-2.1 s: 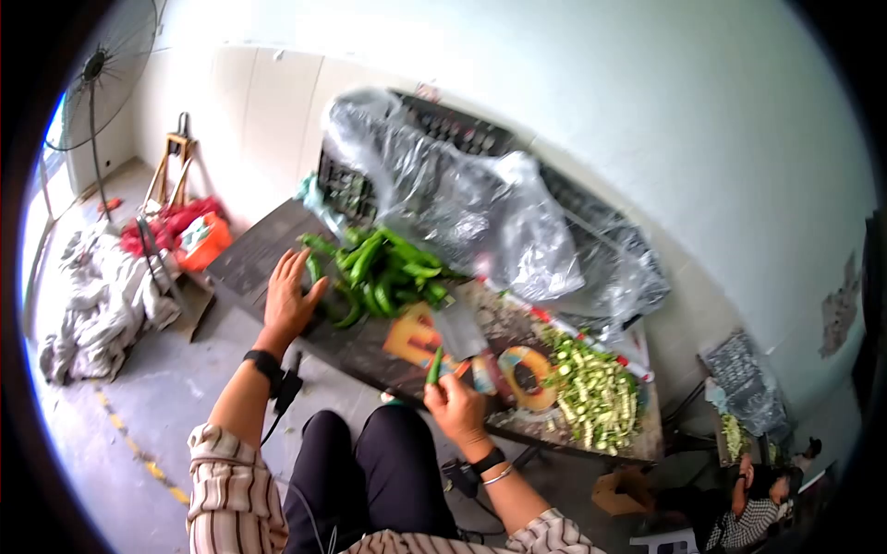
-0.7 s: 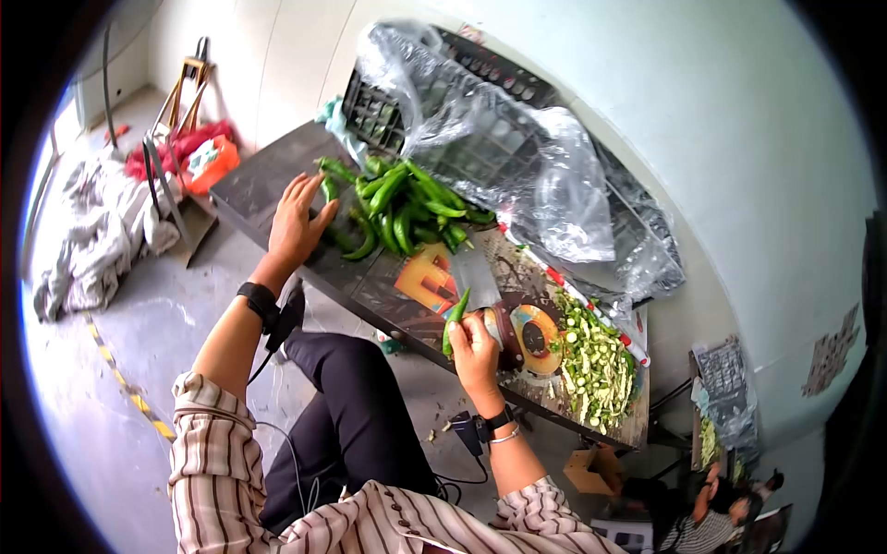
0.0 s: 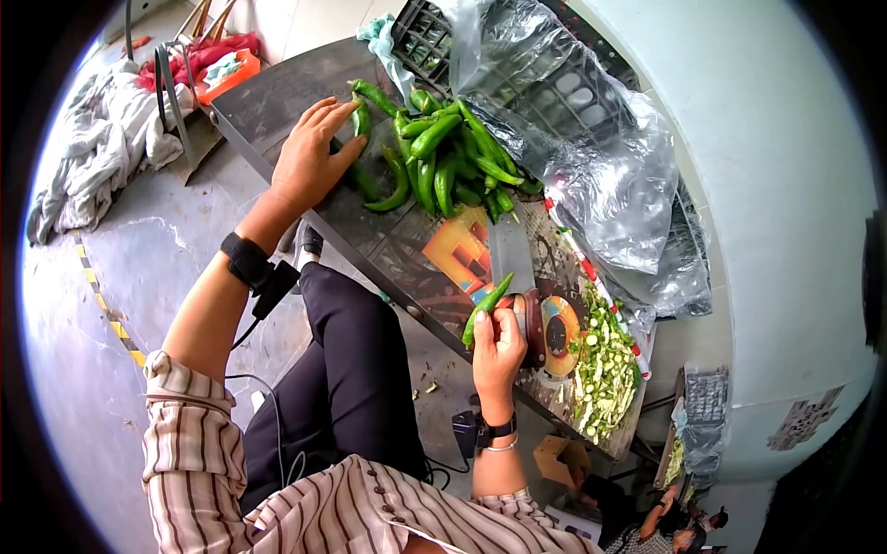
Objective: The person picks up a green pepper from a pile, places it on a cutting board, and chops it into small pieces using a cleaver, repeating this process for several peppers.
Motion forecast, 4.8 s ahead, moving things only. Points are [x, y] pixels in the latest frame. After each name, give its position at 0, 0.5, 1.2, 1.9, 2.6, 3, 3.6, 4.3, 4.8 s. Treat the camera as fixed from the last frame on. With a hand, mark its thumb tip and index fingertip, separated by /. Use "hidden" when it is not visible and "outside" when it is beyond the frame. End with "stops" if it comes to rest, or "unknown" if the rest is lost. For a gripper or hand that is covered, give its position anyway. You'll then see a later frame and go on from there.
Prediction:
cleaver with red-brown handle: [511, 258] [511, 258] [511, 256] [565, 277] [545, 297] [534, 297] [522, 279] [576, 299] [526, 291]
small green pepper: [486, 306] [485, 306] [475, 297] [488, 303] [498, 313] [496, 313] [494, 312] [493, 329] [489, 327]
right hand: [479, 308]/[486, 317] [481, 306]/[482, 316] [534, 307]/[551, 283] [567, 356]/[579, 347] [558, 337]/[557, 339] [549, 338]/[545, 335] [528, 322]/[540, 322] [575, 345]/[582, 337] [541, 351]/[557, 339]

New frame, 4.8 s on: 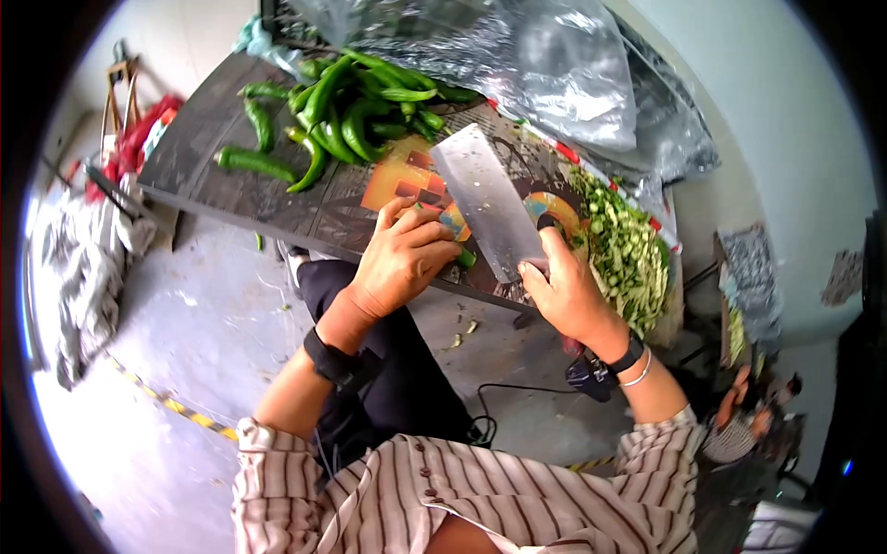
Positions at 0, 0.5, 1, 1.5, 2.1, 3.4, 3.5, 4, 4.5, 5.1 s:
cleaver with red-brown handle: [488, 201] [475, 207] [469, 208] [462, 214] [455, 214] [534, 211] [557, 207] [559, 242] [546, 241] [538, 237]
small green pepper: [459, 253] [457, 246] [453, 239] [448, 236] [455, 249] [463, 254] [466, 257] [458, 246] [475, 237] [476, 258]
left hand: [447, 259]/[455, 249] [449, 257]/[457, 248] [445, 258]/[458, 247] [444, 259]/[458, 250] [444, 259]/[458, 250] [452, 252]/[462, 244] [454, 250]/[467, 243] [451, 253]/[462, 211] [463, 244]/[475, 223] [461, 261]/[476, 245]
right hand: [522, 261]/[536, 242] [516, 264]/[528, 247] [512, 269]/[525, 253] [507, 274]/[518, 258] [504, 271]/[511, 249] [556, 262]/[567, 252] [572, 258]/[575, 242] [569, 285]/[568, 274] [558, 285]/[556, 269] [552, 282]/[561, 278]

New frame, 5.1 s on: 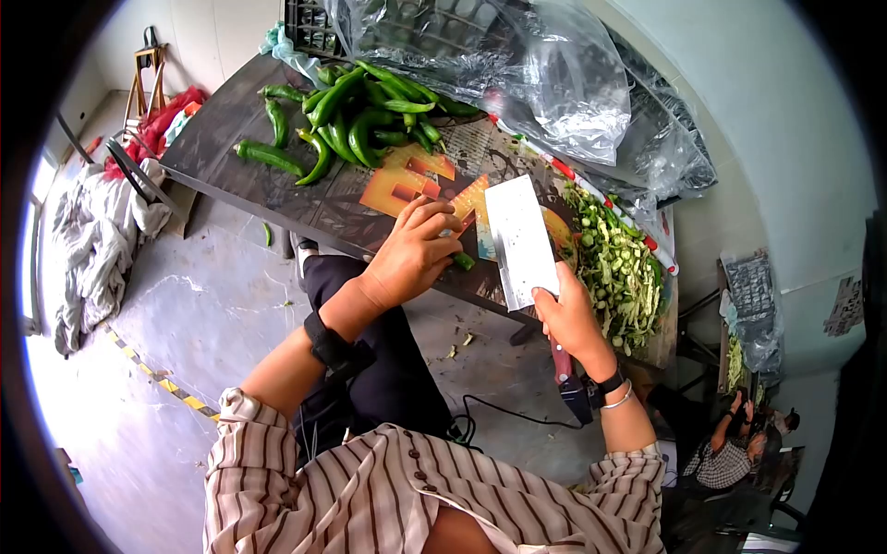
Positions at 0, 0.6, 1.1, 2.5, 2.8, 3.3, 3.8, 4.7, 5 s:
cleaver with red-brown handle: [523, 242] [523, 242] [525, 244] [493, 242] [493, 240] [463, 230] [458, 223] [441, 211] [428, 180]
small green pepper: [460, 258] [449, 261] [418, 230] [449, 241] [449, 242] [441, 237] [441, 241] [441, 243] [437, 233]
left hand: [447, 259]/[460, 245] [460, 276]/[448, 242] [398, 249]/[402, 229] [423, 238]/[423, 232] stops
right hand: [534, 287]/[544, 283] [534, 288]/[542, 282] [535, 288]/[542, 283] [522, 291]/[533, 274] [522, 285]/[532, 272] [507, 269]/[508, 252] [500, 264]/[504, 247] [483, 252]/[492, 239] [463, 221]/[475, 212]

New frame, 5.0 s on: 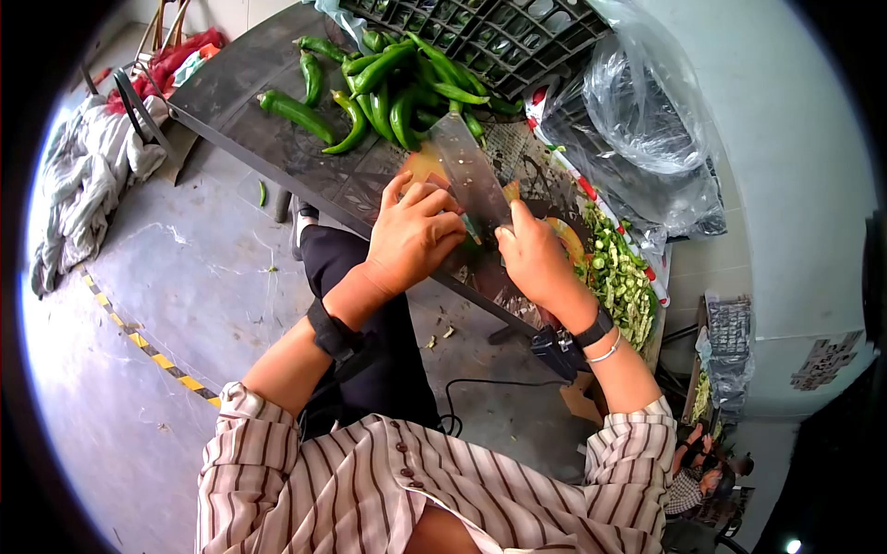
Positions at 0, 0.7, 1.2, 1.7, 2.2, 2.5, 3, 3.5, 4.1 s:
cleaver with red-brown handle: [470, 177] [465, 203] [477, 193] [465, 182] [468, 191] [458, 183] [464, 183] [457, 187] [465, 181]
left hand: [459, 231]/[456, 229] [459, 231]/[456, 229] [456, 233]/[454, 230] [457, 230]/[455, 229] [457, 231]/[454, 229] [457, 233]/[454, 229] [456, 233]/[455, 227] [436, 231]/[441, 220] [437, 229]/[437, 226]
right hand: [498, 228]/[512, 221] [504, 250]/[515, 241] [510, 248]/[521, 241] [495, 235]/[507, 227] [502, 241]/[517, 238] [493, 238]/[506, 231] [499, 236]/[512, 229] [493, 235]/[503, 225] [497, 233]/[512, 226]

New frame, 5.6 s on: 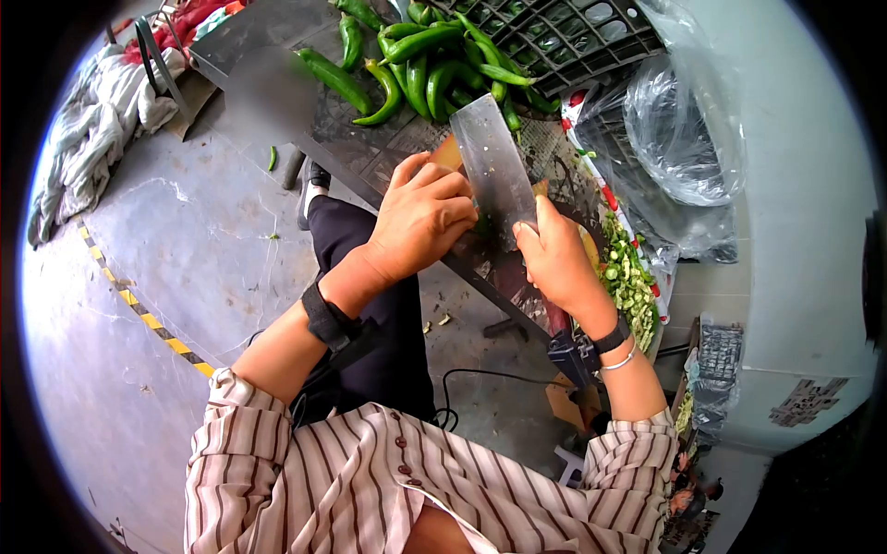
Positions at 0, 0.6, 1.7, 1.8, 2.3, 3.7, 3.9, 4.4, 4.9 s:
cleaver with red-brown handle: [493, 165] [484, 176] [474, 151] [480, 150] [475, 173] [474, 156] [470, 173] [459, 141] [469, 174]
right hand: [517, 222]/[531, 222] [517, 231]/[533, 226] [503, 208]/[519, 203] [508, 211]/[522, 205] [516, 229]/[530, 222] [514, 217]/[528, 212] [512, 231]/[525, 222] [489, 199]/[504, 191] [507, 234]/[519, 223]

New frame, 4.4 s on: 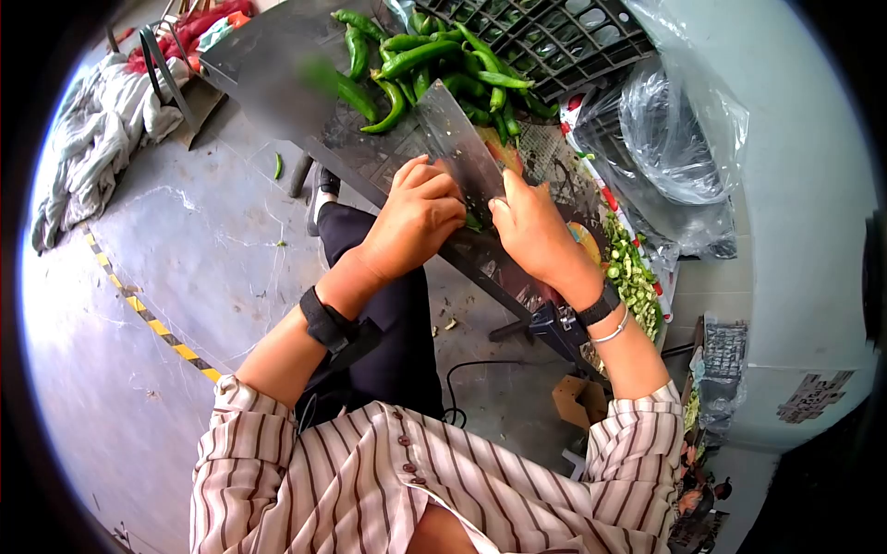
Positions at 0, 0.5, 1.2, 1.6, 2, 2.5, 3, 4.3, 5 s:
cleaver with red-brown handle: [462, 145] [472, 177] [473, 172] [459, 154] [477, 168] [457, 163] [467, 178] [576, 317] [563, 321]
small green pepper: [471, 222] [472, 223] [469, 224] [469, 222] [472, 222] hidden hidden [523, 228] [571, 252]
left hand: [457, 218]/[460, 213] [457, 216]/[458, 214] [457, 219]/[458, 215] [455, 218]/[461, 212] [457, 219]/[462, 211] [457, 218]/[460, 213] [457, 220]/[461, 213] [513, 219]/[512, 205] [478, 188]/[497, 158]
right hand: [492, 200]/[506, 193] [510, 233]/[521, 223] [511, 232]/[524, 224] [492, 211]/[505, 202] [516, 226]/[528, 219] [490, 220]/[504, 213] [505, 232]/[519, 226] [565, 349]/[560, 339] [550, 352]/[548, 348]

